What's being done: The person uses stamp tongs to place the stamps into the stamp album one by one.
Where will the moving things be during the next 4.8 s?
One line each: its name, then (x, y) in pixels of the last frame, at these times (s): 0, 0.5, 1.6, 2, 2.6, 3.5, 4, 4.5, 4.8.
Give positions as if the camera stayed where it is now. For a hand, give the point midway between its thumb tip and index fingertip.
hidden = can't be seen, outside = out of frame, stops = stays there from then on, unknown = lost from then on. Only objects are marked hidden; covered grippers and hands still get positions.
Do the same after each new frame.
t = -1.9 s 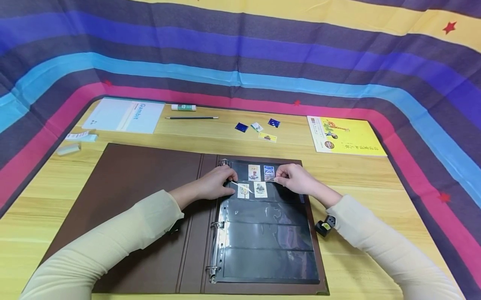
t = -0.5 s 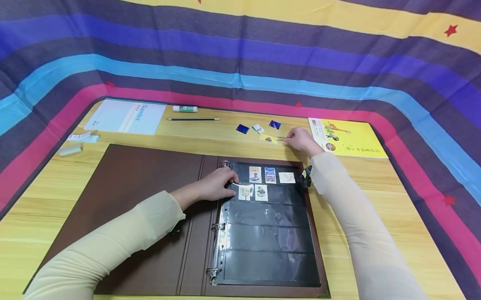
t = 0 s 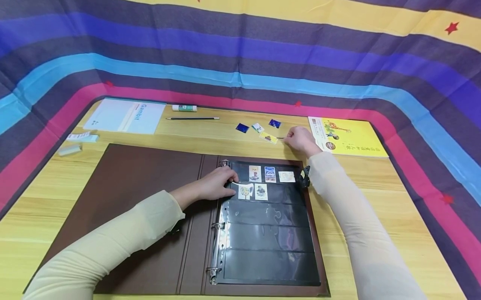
metal stamp tongs: (283, 138) (288, 134) (297, 178) (297, 181) (295, 180) (292, 163) (286, 127) stops
yellow stamp: (268, 137) (271, 134) (280, 186) (282, 190) stops
right hand: (287, 140) (292, 136) (302, 179) (303, 181) (301, 179) (297, 160) (289, 129) (284, 132) (286, 133)

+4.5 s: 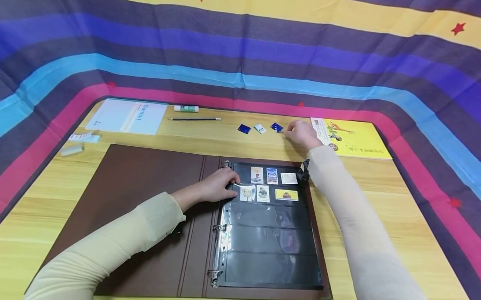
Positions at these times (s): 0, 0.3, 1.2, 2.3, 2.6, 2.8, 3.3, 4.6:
metal stamp tongs: (286, 132) (287, 131) (286, 126) (288, 130) (288, 132) (280, 146) (264, 173) (262, 180)
blue stamp with white spots: (277, 127) (275, 131) (274, 132) (279, 136) (277, 139) (269, 153) (254, 182) (253, 189)
left hand: (236, 191) (236, 191) (236, 191) (236, 190) (237, 189) (237, 194) (234, 207) (238, 210)
right hand: (287, 133) (289, 134) (287, 129) (292, 129) (292, 133) (283, 147) (268, 175) (267, 183)

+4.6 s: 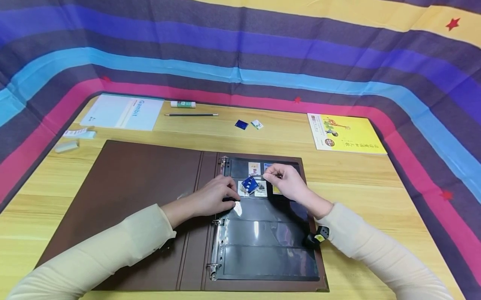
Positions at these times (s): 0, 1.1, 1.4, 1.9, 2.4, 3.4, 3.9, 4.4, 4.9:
metal stamp tongs: (260, 176) (261, 180) (263, 182) (262, 182) (264, 187) (260, 182) (259, 182) (259, 181) (262, 184)
blue stamp with white spots: (250, 184) (250, 189) (251, 189) (251, 192) (253, 197) stops
right hand: (264, 178) (264, 183) (266, 184) (266, 185) (268, 189) (262, 181) (262, 179) (261, 178) (265, 180)

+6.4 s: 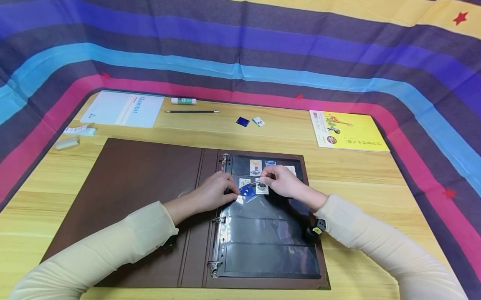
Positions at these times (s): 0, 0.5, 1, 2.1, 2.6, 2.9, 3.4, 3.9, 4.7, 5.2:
metal stamp tongs: (258, 182) (258, 183) (259, 182) (260, 185) (259, 186) (258, 189) (263, 194) (267, 149) (266, 125) (269, 131)
blue stamp with white spots: (248, 193) (249, 192) (249, 191) (253, 199) (252, 204) (252, 204) (255, 209) stops
right hand: (262, 182) (263, 183) (263, 182) (264, 183) (262, 185) (261, 187) (266, 191) (270, 151) (268, 127) (272, 132)

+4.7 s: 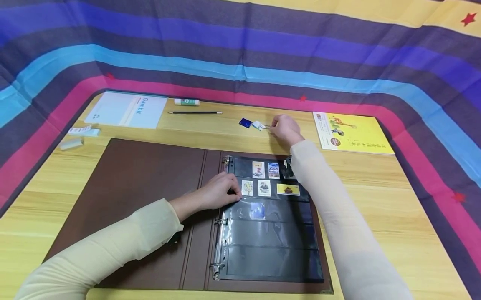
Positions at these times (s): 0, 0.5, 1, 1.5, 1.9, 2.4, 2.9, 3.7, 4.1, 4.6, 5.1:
metal stamp tongs: (269, 126) (272, 132) (272, 132) (272, 130) (272, 133) (273, 132) (283, 153) (288, 198) (287, 197) (286, 196) (287, 190)
white panda stamp: (259, 126) (259, 132) (260, 133) (260, 135) (260, 135) (262, 136) (269, 158) (276, 207) (276, 208) (276, 208) (277, 212)
right hand: (271, 129) (275, 133) (274, 133) (275, 131) (274, 134) (278, 132) (288, 154) (293, 199) (293, 197) (291, 197) (292, 190)

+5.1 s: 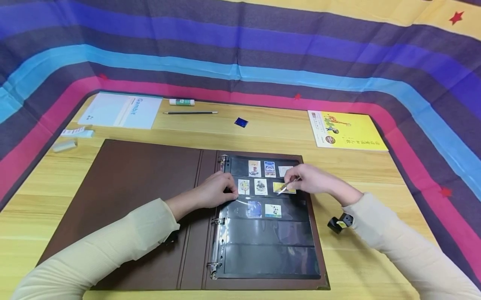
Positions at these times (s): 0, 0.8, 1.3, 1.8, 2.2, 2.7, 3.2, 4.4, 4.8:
metal stamp tongs: (283, 188) (253, 123) (255, 133) (258, 132) (255, 130) (258, 130) (276, 140) (303, 189) (305, 196)
dark blue stamp: (241, 122) (241, 122) (244, 129) (246, 136) (246, 135) (249, 137) (262, 148) (289, 197) (293, 207)
right hand: (288, 187) (255, 124) (256, 134) (260, 134) (257, 131) (262, 130) (281, 142) (309, 192) (311, 196)

